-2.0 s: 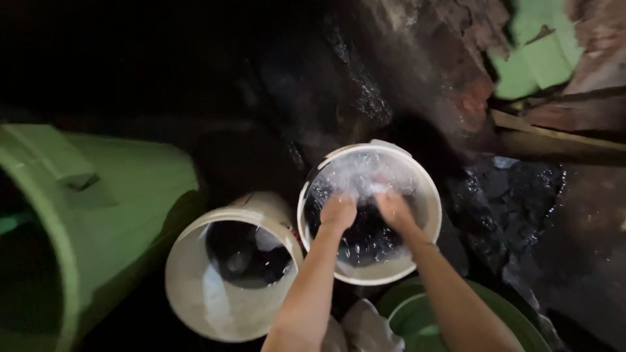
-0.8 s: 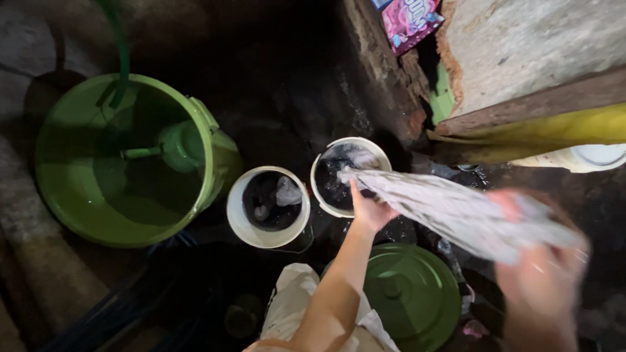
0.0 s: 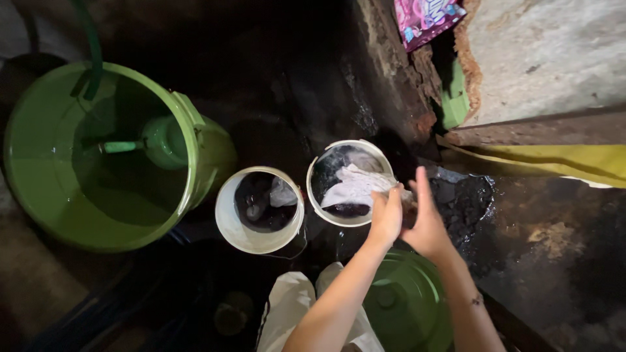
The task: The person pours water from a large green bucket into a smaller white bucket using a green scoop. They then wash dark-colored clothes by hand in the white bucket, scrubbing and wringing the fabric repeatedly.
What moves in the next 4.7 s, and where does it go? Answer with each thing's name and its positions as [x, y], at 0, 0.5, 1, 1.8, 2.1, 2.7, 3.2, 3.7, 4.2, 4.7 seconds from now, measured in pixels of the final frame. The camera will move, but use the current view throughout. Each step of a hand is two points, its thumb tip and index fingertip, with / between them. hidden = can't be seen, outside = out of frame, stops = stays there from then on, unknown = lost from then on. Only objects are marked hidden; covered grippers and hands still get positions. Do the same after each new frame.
white patterned cloth: [366, 188] [382, 192] [381, 228] [386, 195] [385, 212] [381, 208] [363, 198] [391, 203] [389, 219] [362, 206]
left hand: [396, 185]/[385, 189] [345, 201]/[350, 204] [343, 177]/[370, 177] [373, 196]/[403, 187] [364, 210]/[398, 203] [394, 219]/[386, 208] [340, 165]/[373, 172] [397, 207]/[393, 191] [443, 264]/[436, 261] [398, 223]/[404, 213]
right hand: [393, 224]/[425, 173] [393, 207]/[400, 180] [400, 265]/[412, 243] [430, 167]/[393, 174] [432, 177]/[387, 158] [370, 189]/[373, 178] [346, 214]/[352, 191] [405, 187]/[395, 184] [375, 218]/[378, 218] [351, 199]/[353, 192]

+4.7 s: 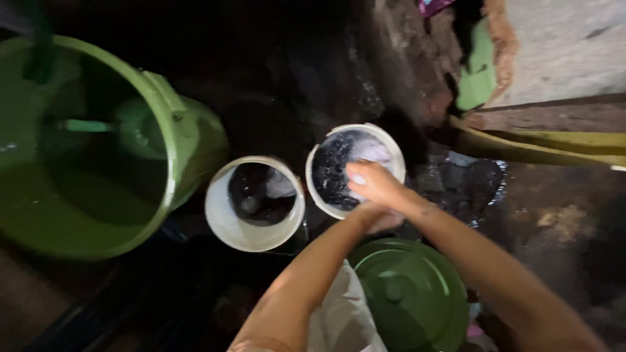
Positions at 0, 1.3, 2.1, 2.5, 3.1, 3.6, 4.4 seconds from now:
white patterned cloth: [360, 191] [236, 170] stops
pale pink garment: [373, 153] [373, 153] [366, 151] [355, 161] [367, 187] [369, 176] [392, 183]
left hand: [397, 209]/[404, 198] [239, 204]/[249, 200] [331, 167]/[335, 169] [338, 165]/[347, 173] [346, 167]/[350, 168] [362, 202]/[364, 179] [385, 196]/[381, 190]
right hand: [350, 183]/[352, 175] [271, 185]/[273, 173] [361, 169]/[375, 145] [353, 180]/[363, 165] [374, 240]/[388, 225] [394, 169]/[378, 168] [391, 189]/[394, 188]

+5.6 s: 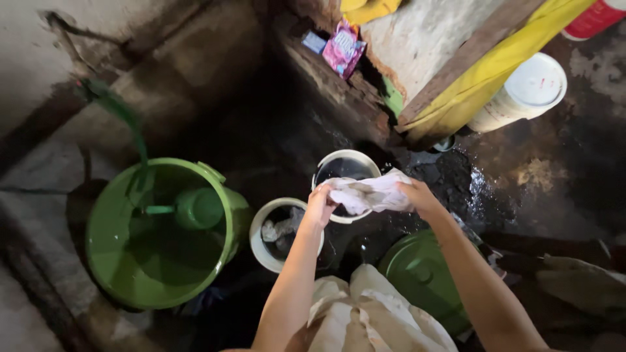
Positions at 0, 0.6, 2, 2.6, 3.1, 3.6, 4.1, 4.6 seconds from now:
pale pink garment: [368, 193] [380, 172] [389, 183] [435, 114] [364, 186] [366, 200] [364, 205] [380, 184]
left hand: [330, 188]/[335, 185] [343, 159]/[347, 135] [359, 175]/[358, 165] [399, 119]/[384, 71] [356, 203]/[349, 171] [363, 215]/[349, 197] [349, 205]/[340, 202] [349, 181]/[345, 177]
right hand: [399, 187]/[394, 184] [434, 147]/[428, 133] [424, 175]/[416, 158] [475, 116]/[478, 78] [380, 192]/[374, 171] [363, 204]/[362, 195] [374, 192]/[375, 193] [407, 174]/[401, 172]

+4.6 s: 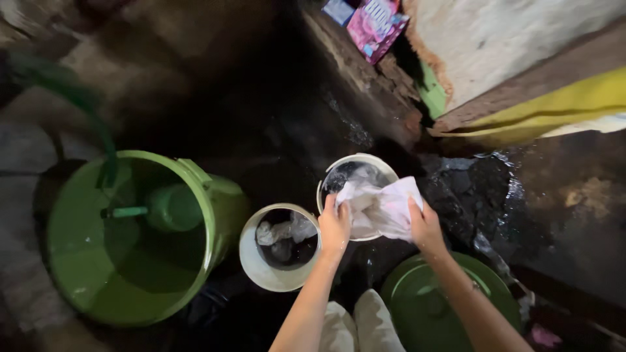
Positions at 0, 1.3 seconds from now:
pale pink garment: [379, 208] [366, 195]
left hand: [344, 201]/[340, 195] [359, 193]/[354, 180]
right hand: [411, 201]/[405, 196] [379, 195]/[383, 191]

